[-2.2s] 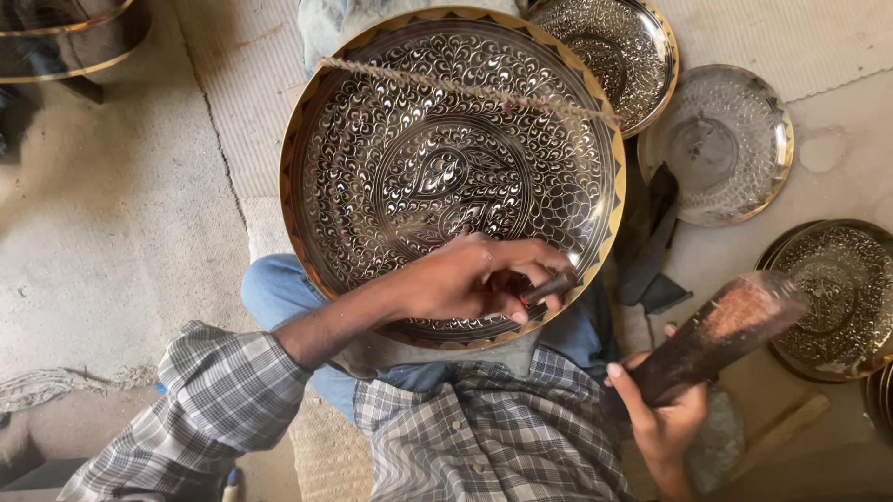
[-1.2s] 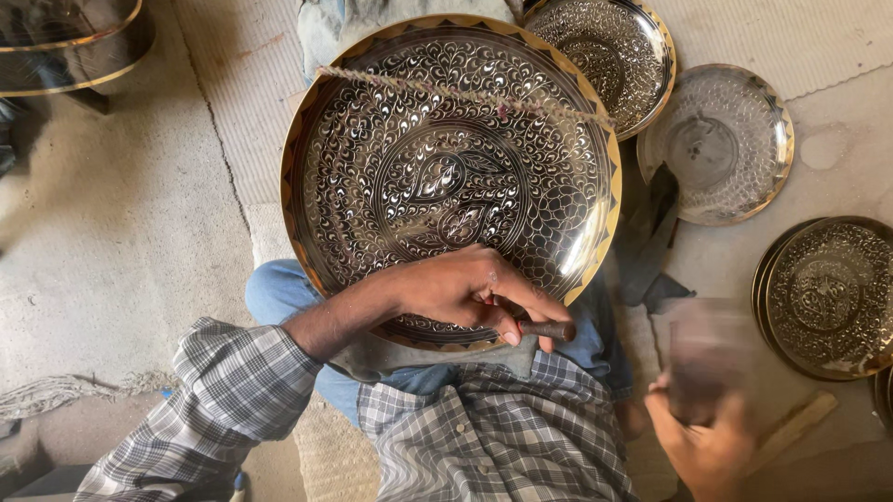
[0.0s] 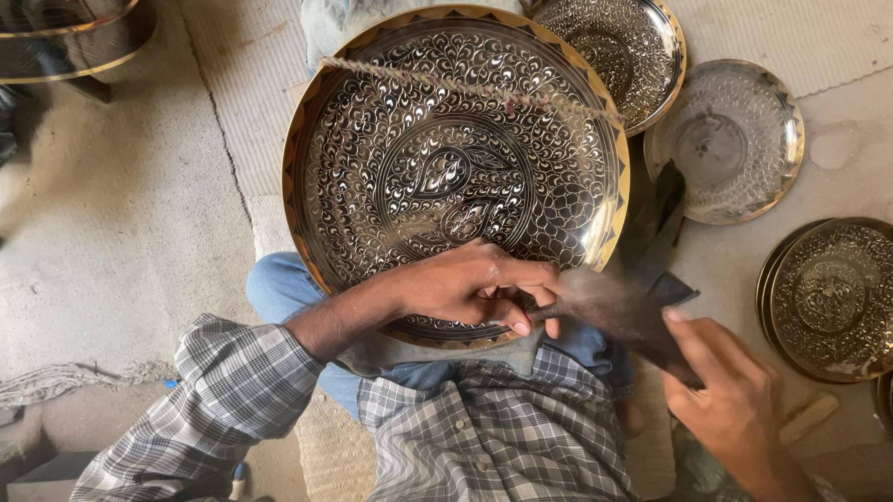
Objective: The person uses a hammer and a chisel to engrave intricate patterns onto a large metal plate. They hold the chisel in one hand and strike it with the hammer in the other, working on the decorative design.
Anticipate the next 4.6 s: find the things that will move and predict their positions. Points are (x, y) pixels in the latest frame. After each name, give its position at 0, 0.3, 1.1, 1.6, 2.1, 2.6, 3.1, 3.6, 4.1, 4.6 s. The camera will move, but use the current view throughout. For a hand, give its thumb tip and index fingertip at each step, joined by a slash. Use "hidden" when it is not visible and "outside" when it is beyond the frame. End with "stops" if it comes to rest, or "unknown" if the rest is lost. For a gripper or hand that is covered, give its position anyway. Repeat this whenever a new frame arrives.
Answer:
dark wooden mallet: (635, 321) (677, 316) (667, 313) (653, 306) (691, 296) (616, 311) (693, 274) (610, 290) (663, 262) (656, 259)
small metal chisel: (544, 312) (553, 311) (554, 314) (549, 286) (543, 297) (546, 308) (553, 292) (541, 297) stops
left hand: (525, 324)/(570, 309) (530, 326)/(576, 298) (526, 325)/(580, 303) (525, 295)/(572, 271) (533, 321)/(569, 279) (509, 314)/(570, 291) (535, 318)/(569, 272) (530, 317)/(563, 267) (533, 317)/(564, 270) (534, 319)/(570, 273)
right hand: (663, 363)/(693, 306) (662, 361)/(707, 292) (667, 355)/(686, 310) (640, 351)/(672, 306) (614, 339)/(649, 316) (652, 349)/(677, 320) (649, 338)/(675, 281) (660, 328)/(686, 264) (653, 324)/(669, 267) (651, 316)/(675, 259)

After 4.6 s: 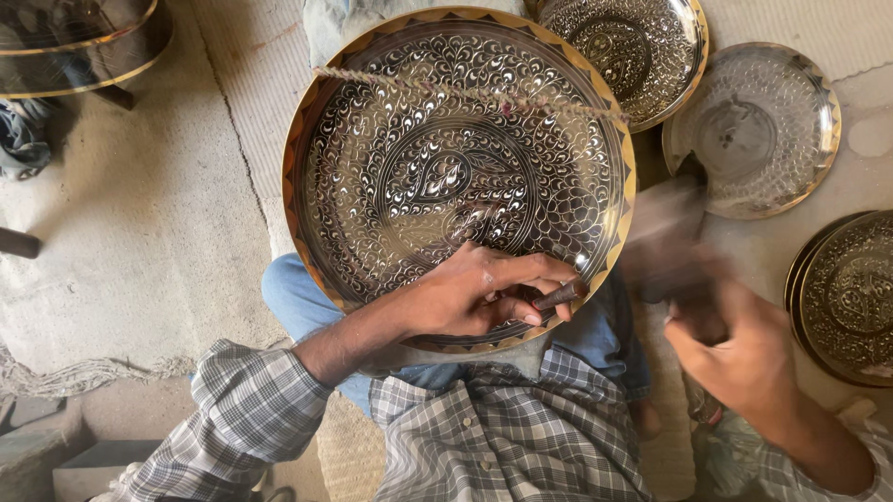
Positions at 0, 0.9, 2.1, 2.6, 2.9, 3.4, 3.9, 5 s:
dark wooden mallet: (675, 258) (689, 260) (661, 237) (627, 249) (667, 229) (619, 252) (637, 254) (745, 284)
small metal chisel: (554, 297) (554, 292) (555, 276) (554, 275) (556, 273) (553, 278) (536, 276) hidden
left hand: (543, 322)/(580, 276) (544, 309)/(580, 267) (541, 300)/(572, 252) (538, 296)/(569, 250) (540, 296)/(571, 251) (539, 296)/(572, 253) (529, 298)/(560, 259) (438, 491)/(441, 465)
right hand: (668, 317)/(695, 258) (626, 319)/(669, 282) (662, 308)/(688, 214) (665, 302)/(670, 223) (658, 303)/(679, 214) (667, 302)/(661, 235) (655, 314)/(682, 236) (613, 300)/(698, 268)

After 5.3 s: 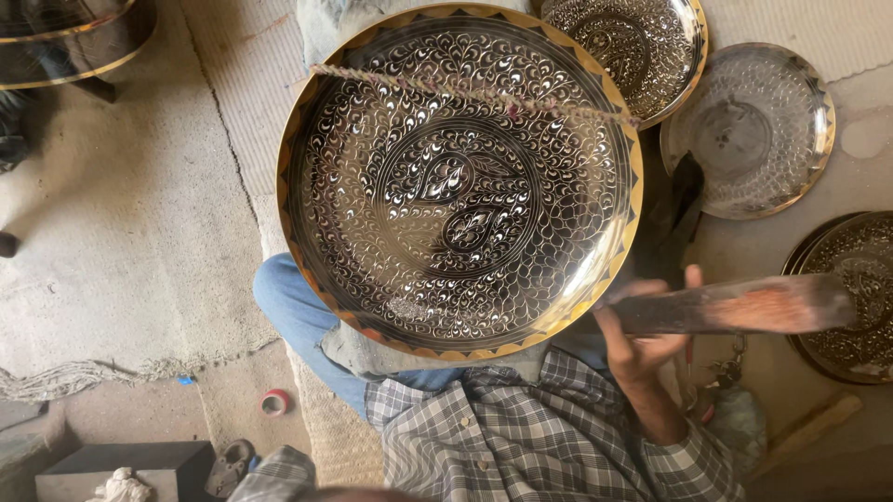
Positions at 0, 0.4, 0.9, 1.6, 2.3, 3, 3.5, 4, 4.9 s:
dark wooden mallet: (728, 308) (697, 243) (795, 261) (596, 261) (673, 203) (609, 244) (666, 203) (599, 247) (631, 197)
small metal chisel: hidden (489, 249) (542, 271) (539, 282) (547, 265) (543, 271) (547, 265) (539, 271) (517, 249)
left hand: (435, 468)/(433, 447) (494, 277)/(500, 233) (532, 296)/(550, 249) (532, 298)/(558, 255) (530, 288)/(549, 243) (525, 287)/(548, 239) (522, 284)/(549, 240) (528, 286)/(544, 249) (518, 274)/(521, 232)
right hand: (603, 306)/(692, 266) (615, 307)/(656, 267) (670, 310)/(696, 302) (670, 302)/(687, 247) (661, 294)/(669, 200) (670, 292)/(660, 210) (660, 293)/(661, 199) (669, 289)/(644, 214) (660, 266)/(672, 175)

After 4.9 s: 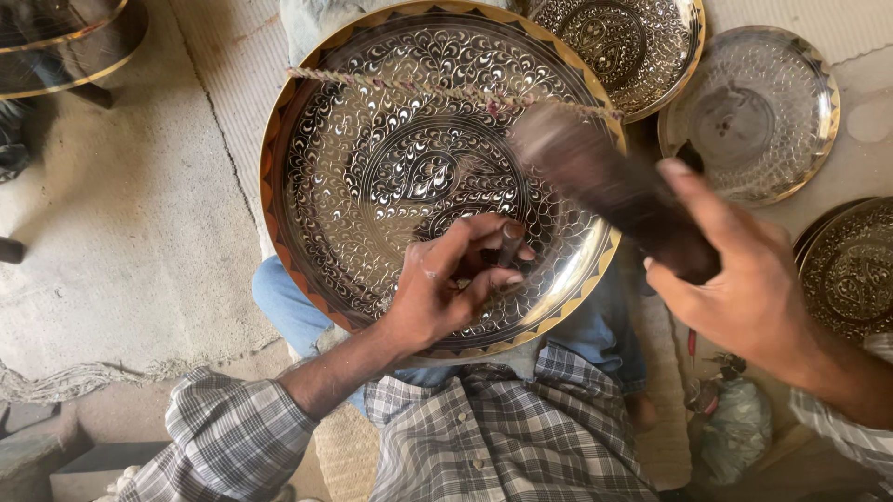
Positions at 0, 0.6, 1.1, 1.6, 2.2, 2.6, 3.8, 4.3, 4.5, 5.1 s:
dark wooden mallet: (621, 191) (575, 228) (638, 176) (583, 227) (716, 153) (651, 158) (598, 209) (628, 208) (743, 267) (771, 300)
small metal chisel: (508, 247) (508, 258) (515, 251) (511, 259) (511, 250) (506, 245) (517, 243) (494, 233) (503, 238) (561, 317)
left hand: (509, 272)/(511, 229) (509, 272)/(511, 229) (508, 275)/(513, 227) (510, 276)/(518, 230) (504, 268)/(511, 231) (505, 264)/(504, 226) (508, 266)/(518, 219) (494, 253)/(505, 210) (503, 263)/(514, 209) (546, 337)/(591, 290)
right hand: (653, 261)/(662, 168) (646, 267)/(638, 183) (657, 264)/(655, 168) (663, 258)/(652, 185) (690, 229)/(740, 156) (653, 252)/(681, 156) (659, 256)/(638, 177) (650, 273)/(671, 185) (622, 291)/(687, 243) (668, 342)/(716, 319)

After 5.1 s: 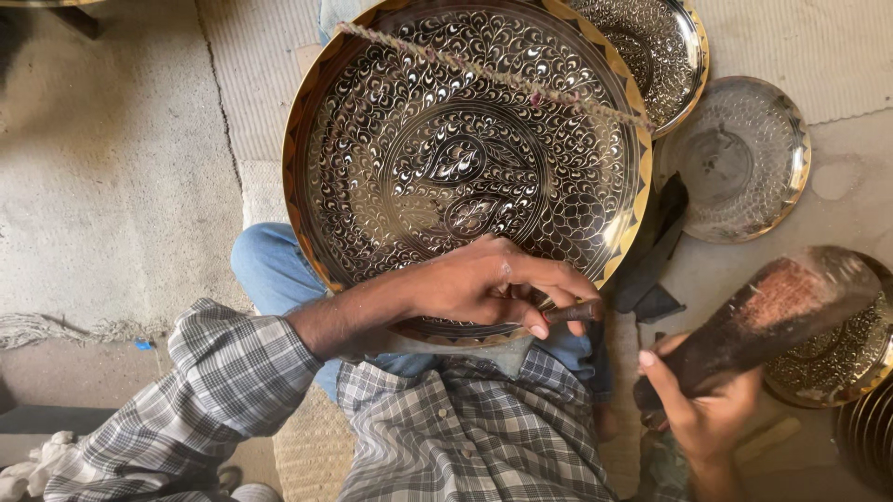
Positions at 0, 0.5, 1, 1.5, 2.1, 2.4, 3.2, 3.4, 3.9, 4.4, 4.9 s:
dark wooden mallet: (754, 328) (794, 420) (720, 335) (683, 332) (705, 332) (805, 322) (638, 267) (843, 232) (643, 259) (648, 259) (664, 254)
small metal chisel: (569, 314) (569, 319) (569, 318) (572, 317) (573, 319) (579, 311) (568, 280) stops
left hand: (551, 331)/(603, 291) (548, 335)/(602, 304) (547, 333)/(602, 301) (540, 325)/(599, 301) (537, 320)/(596, 309) (553, 327)/(605, 289) (555, 301)/(582, 261) (557, 304)/(590, 257) stops
right hand: (653, 356)/(700, 340) (698, 389)/(699, 387) (692, 381)/(759, 327) (691, 388)/(735, 320) (705, 387)/(749, 313) (707, 360)/(752, 329) (671, 309)/(705, 248) (732, 299)/(824, 227) (678, 316)/(695, 237) (691, 316)/(703, 227) (690, 314)/(716, 219)

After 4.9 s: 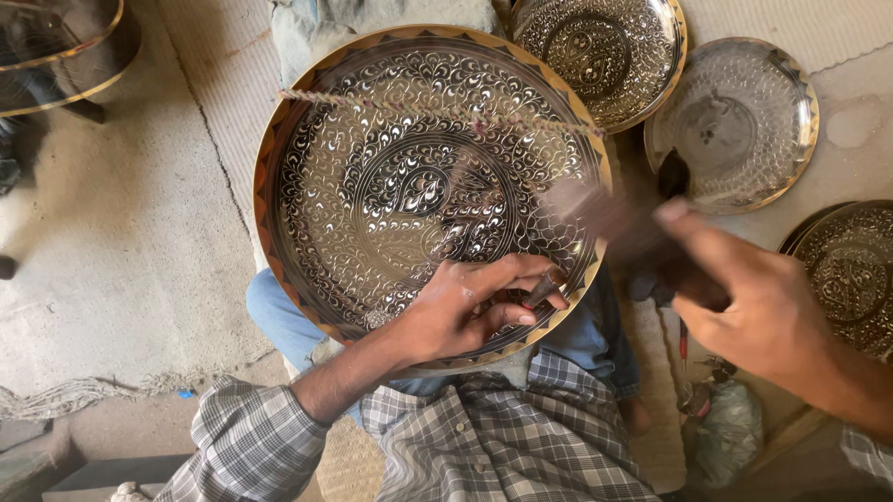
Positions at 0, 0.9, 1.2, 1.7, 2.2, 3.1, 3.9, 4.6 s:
dark wooden mallet: (635, 244) (703, 288) (653, 259) (684, 229) (630, 234) (584, 265) (590, 265) (695, 176)
small metal chisel: (541, 290) (505, 258) (520, 270) (535, 287) (536, 281) (527, 294) (529, 293) (527, 271)
left hand: (527, 316)/(556, 267) (513, 289)/(511, 240) (513, 296)/(529, 242) (526, 307)/(546, 265) (522, 304)/(542, 263) (523, 313)/(542, 275) (522, 307)/(546, 269) (513, 297)/(535, 249)
right hand: (675, 299)/(675, 203) (607, 304)/(656, 262) (597, 311)/(628, 273) (664, 302)/(729, 234) (648, 302)/(661, 223) (663, 302)/(637, 220) (673, 296)/(645, 217) (661, 272)/(697, 180)

